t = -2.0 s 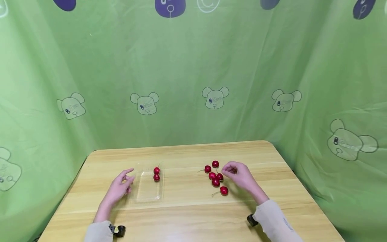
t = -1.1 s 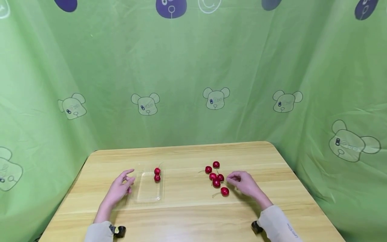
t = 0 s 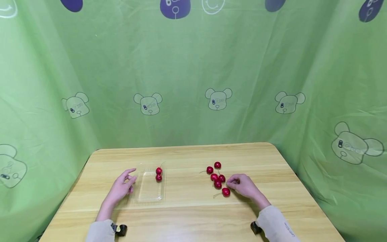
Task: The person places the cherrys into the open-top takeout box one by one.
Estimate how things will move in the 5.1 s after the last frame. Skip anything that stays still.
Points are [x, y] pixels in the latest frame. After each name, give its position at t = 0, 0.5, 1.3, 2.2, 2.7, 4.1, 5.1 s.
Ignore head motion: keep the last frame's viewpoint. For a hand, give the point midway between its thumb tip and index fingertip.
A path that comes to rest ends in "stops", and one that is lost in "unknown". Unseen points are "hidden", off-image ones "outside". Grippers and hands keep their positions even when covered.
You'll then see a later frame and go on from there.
red cherry: [218, 184] [219, 185] [217, 183] [216, 180] [214, 178] [199, 175] [191, 176]
right hand: [236, 183] [236, 183] [236, 180] [235, 177] [232, 174] [217, 171] [209, 171]

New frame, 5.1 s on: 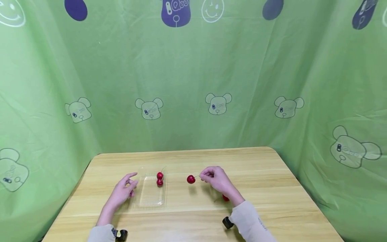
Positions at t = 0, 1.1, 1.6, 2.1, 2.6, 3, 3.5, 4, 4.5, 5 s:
red cherry: [191, 179] [174, 183] [167, 183] [161, 183] [159, 183] [158, 183] [159, 184] stops
right hand: [210, 175] [193, 178] [185, 178] [180, 178] [177, 178] [176, 178] [174, 179] stops

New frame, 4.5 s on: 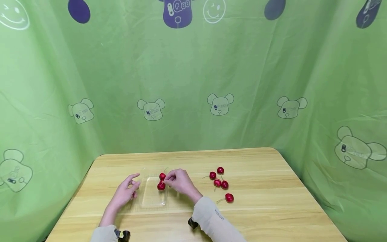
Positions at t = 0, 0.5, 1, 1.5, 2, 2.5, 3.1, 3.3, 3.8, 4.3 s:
right hand: [174, 182] [174, 182] [173, 182] [173, 182] [176, 181] [184, 180] [205, 175] [215, 173] [233, 172] [233, 175]

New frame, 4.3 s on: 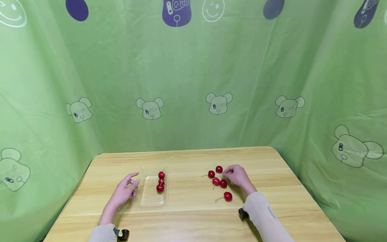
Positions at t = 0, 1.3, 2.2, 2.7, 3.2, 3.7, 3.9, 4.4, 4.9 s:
right hand: [232, 174] [235, 176] [237, 174] [234, 173] [233, 172] [235, 170] [235, 168] [236, 166] [236, 164]

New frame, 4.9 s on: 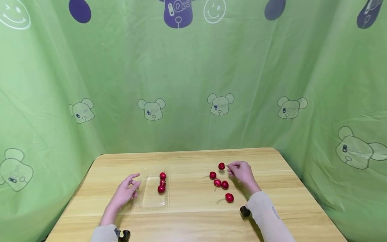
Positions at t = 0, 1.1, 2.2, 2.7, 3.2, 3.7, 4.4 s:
red cherry: [221, 166] [216, 164] [196, 164] [184, 166] [174, 169] [167, 170] [164, 173]
right hand: [237, 165] [232, 163] [212, 163] [200, 164] [190, 166] [183, 168] [179, 169]

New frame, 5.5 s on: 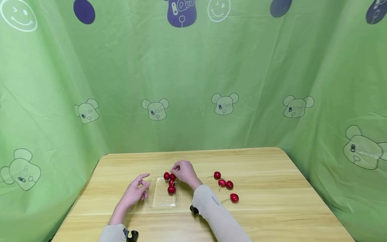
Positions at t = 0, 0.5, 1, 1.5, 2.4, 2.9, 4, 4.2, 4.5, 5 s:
right hand: [181, 171] [181, 172] [181, 172] [181, 172] [191, 166] [206, 167] [228, 173] [228, 175] [227, 178] [226, 180]

